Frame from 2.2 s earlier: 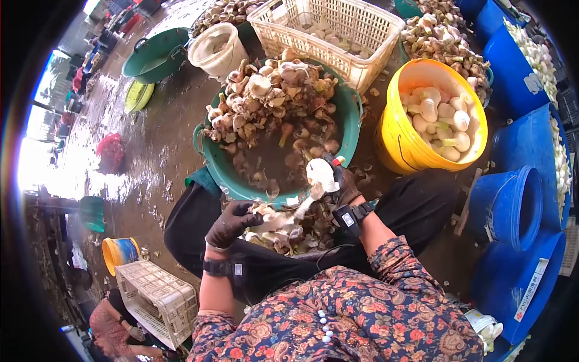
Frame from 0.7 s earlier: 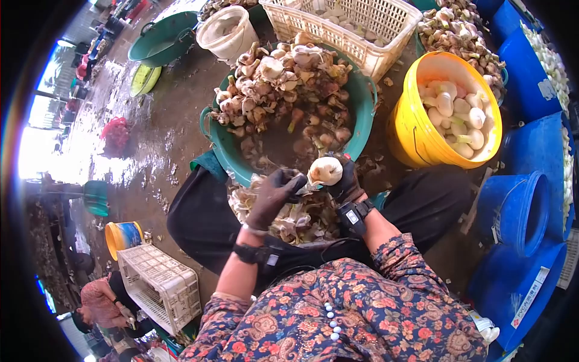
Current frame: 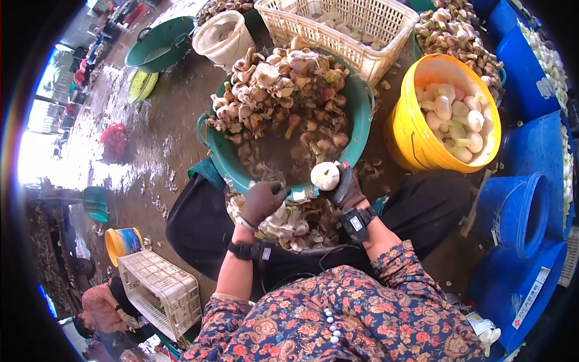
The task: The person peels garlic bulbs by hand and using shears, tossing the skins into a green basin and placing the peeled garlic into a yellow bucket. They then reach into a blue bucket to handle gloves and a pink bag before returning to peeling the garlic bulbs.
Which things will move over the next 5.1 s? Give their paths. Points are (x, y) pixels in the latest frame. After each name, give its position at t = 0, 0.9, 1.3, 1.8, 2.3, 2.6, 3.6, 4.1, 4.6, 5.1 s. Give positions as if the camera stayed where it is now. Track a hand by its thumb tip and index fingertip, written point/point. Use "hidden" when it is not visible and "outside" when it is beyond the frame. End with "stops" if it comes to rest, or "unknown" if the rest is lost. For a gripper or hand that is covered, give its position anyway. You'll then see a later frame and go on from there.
white peeled garlic bulb: (325, 176) (452, 135) stops
garlic bulb with green stem: hidden (307, 168) (301, 181) (303, 182) (308, 186) (306, 182) (317, 164) (305, 171) (315, 171) (333, 112)
left hand: (288, 195)/(280, 190) (313, 180)/(305, 156) (306, 199)/(296, 182) (305, 198)/(303, 185) (304, 192)/(299, 185) (287, 184)/(292, 182) (280, 210)/(280, 197) (305, 187)/(299, 177) (297, 186)/(289, 186) (307, 194)/(295, 187)
right hand: (319, 179)/(326, 166) (317, 160)/(304, 172) (310, 175)/(314, 180) (313, 175)/(310, 184) (306, 176)/(311, 187) (312, 183)/(303, 175) (323, 163)/(317, 155) (311, 176)/(306, 164) (328, 153)/(316, 161) (377, 105)/(355, 104)

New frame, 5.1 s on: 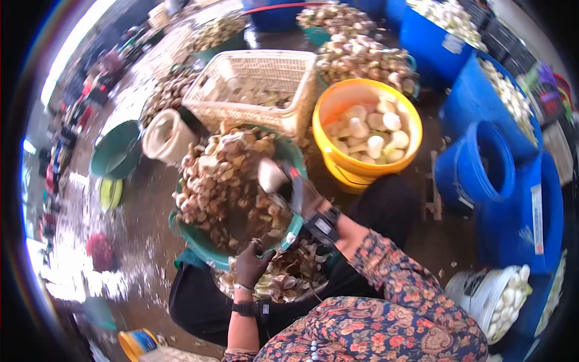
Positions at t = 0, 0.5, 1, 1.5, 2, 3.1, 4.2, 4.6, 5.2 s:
garlic bulb with green stem: (271, 176) (404, 141) (404, 141) (404, 141) (404, 141) (404, 141) hidden hidden hidden
small blue bucket: (475, 167) (475, 167) (475, 167) (475, 167) (475, 167) (481, 167) (451, 180) (288, 242) (261, 287)
bundle of pink bag and gloves: hidden (482, 166) (482, 166) (482, 166) (482, 166) (482, 166) (448, 182) (294, 235) (283, 279)
dark work glove: hidden hidden hidden hidden (413, 230) (483, 222) (474, 310) hidden hidden
left hand: (272, 250)/(261, 249) (269, 240)/(262, 232) (404, 193)/(418, 196) (461, 245)/(472, 233) (433, 234)/(447, 225) (325, 243)/(325, 229) (271, 205)/(267, 187) (180, 257)/(179, 244) (294, 257)/(282, 244)
right hand: (289, 159)/(273, 166) (402, 168)/(405, 161) (445, 195)/(428, 193) (470, 210)/(461, 213) (446, 202)/(440, 211) (503, 195)/(495, 201) (508, 280)/(508, 267) (364, 262)/(363, 258) (310, 288)/(315, 278)

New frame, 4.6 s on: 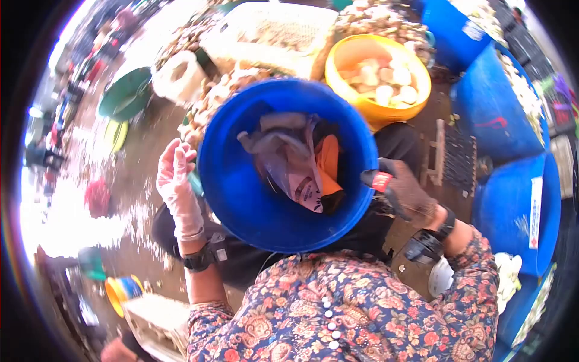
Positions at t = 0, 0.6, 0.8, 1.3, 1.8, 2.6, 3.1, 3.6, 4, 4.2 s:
small blue bucket: (287, 165) (252, 212) (257, 210) (255, 211) (254, 211) (254, 211) (260, 205) (259, 216) (262, 215) (283, 239)
bundle of pink bag and gloves: (294, 163) (276, 214) (281, 234) (255, 220) (253, 219) (266, 202) (264, 204) hidden hidden hidden
left hand: (178, 151)/(179, 141) (291, 178)/(281, 168) (277, 205)/(264, 201) (264, 237)/(263, 215) (256, 246)/(265, 237) (268, 205)/(281, 185) (255, 186)/(257, 181) unknown
right hand: (363, 179)/(362, 179) (304, 205)/(310, 198) (309, 205)/(315, 198) (306, 205)/(312, 197) (304, 206)/(310, 195) (305, 205)/(309, 196) (308, 194)/(316, 195) (298, 186)/(314, 191) stops

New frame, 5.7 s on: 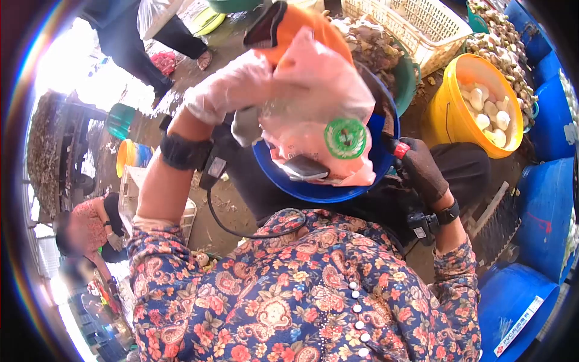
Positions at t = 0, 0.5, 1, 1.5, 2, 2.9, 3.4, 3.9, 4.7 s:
small blue bucket: (330, 186) (329, 125) (321, 129) (322, 125) (318, 121) (321, 137) (322, 129) (308, 135) (286, 124)
bundle of pink bag and gloves: (312, 109) (321, 152) (298, 166) (293, 163) (293, 152) (335, 142) (325, 133) (302, 142) (299, 121)
left hand: (289, 97)/(294, 85) (311, 159)/(320, 154) (290, 195)/(302, 179) (284, 188)/(292, 176) (284, 177)/(294, 165) (315, 137)/(327, 120) (249, 115)/(244, 102) (216, 145)/(207, 134) (281, 139)/(281, 98)
right hand: (392, 142)/(394, 157) (385, 150)/(388, 160) (376, 152)/(381, 157) (375, 151)/(380, 152) (381, 152)/(377, 154) (385, 161)/(385, 166) (385, 143)/(385, 156) (376, 131)/(382, 153) (337, 107)/(357, 118)

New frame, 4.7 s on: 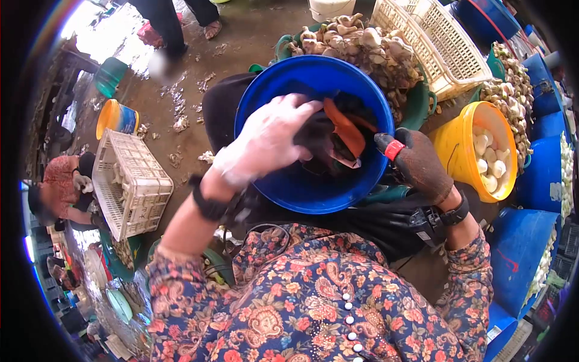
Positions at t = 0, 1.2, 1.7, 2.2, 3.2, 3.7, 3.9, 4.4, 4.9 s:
small blue bucket: (315, 135) (328, 180) (316, 134) (324, 124) (363, 104) (350, 118) (352, 123) (368, 145) (382, 156)
bundle of pink bag and gloves: (330, 136) (321, 120) (139, 162) (148, 209) (154, 229) (163, 210) (168, 206) (162, 198) (270, 157)
left hand: (306, 151)/(319, 106) (337, 109)/(354, 93) (117, 170)/(123, 152) (147, 211)/(132, 194) (129, 222)/(137, 211) (148, 211)/(151, 201) (149, 205)/(152, 194) (146, 202)/(146, 186) (369, 101)/(361, 90)
right hand: (379, 137)/(388, 148) (389, 149)/(395, 163) (384, 139)/(388, 151) (389, 131)/(398, 150) (418, 71)/(425, 85) (411, 107)/(416, 97) (406, 105)/(402, 102) (421, 130)/(443, 143) (423, 139)/(442, 154)

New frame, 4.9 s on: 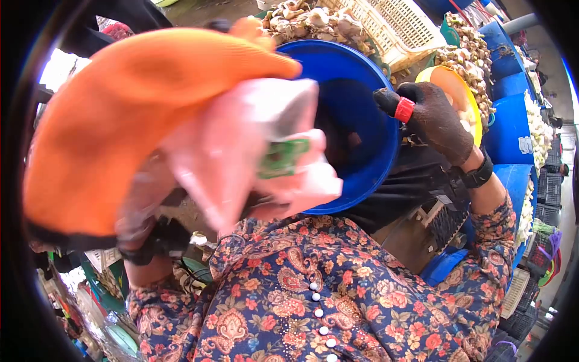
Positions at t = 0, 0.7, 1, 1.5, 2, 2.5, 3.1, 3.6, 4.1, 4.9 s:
small blue bucket: (339, 127) (316, 126) (312, 122) (314, 119) (460, 132) (491, 210) (473, 231) stops
bundle of pink bag and gloves: (217, 136) (340, 129) (329, 119) (355, 123) (480, 154) (496, 210) (496, 232) hidden hidden hidden
dark work glove: hidden hidden hidden hidden hidden (469, 256) (459, 256) (388, 111) (324, 92) hidden
left hand: (308, 46)/(302, 45) (333, 127)/(337, 104) (336, 122)/(340, 102) (256, 64)/(249, 70) outside (334, 12)/(328, 10) (353, 87)/(349, 80) (357, 107)/(373, 111) (328, 97)/(330, 94) (335, 123)/(340, 112)
right hand: (378, 97)/(401, 112) (389, 108)/(401, 106) (386, 98)/(398, 120) (407, 119)/(407, 127) (540, 211)/(539, 192) (506, 244)/(498, 243) (495, 256)/(484, 248) (457, 104)/(441, 95) (404, 102)/(402, 110) (325, 128)/(315, 125)

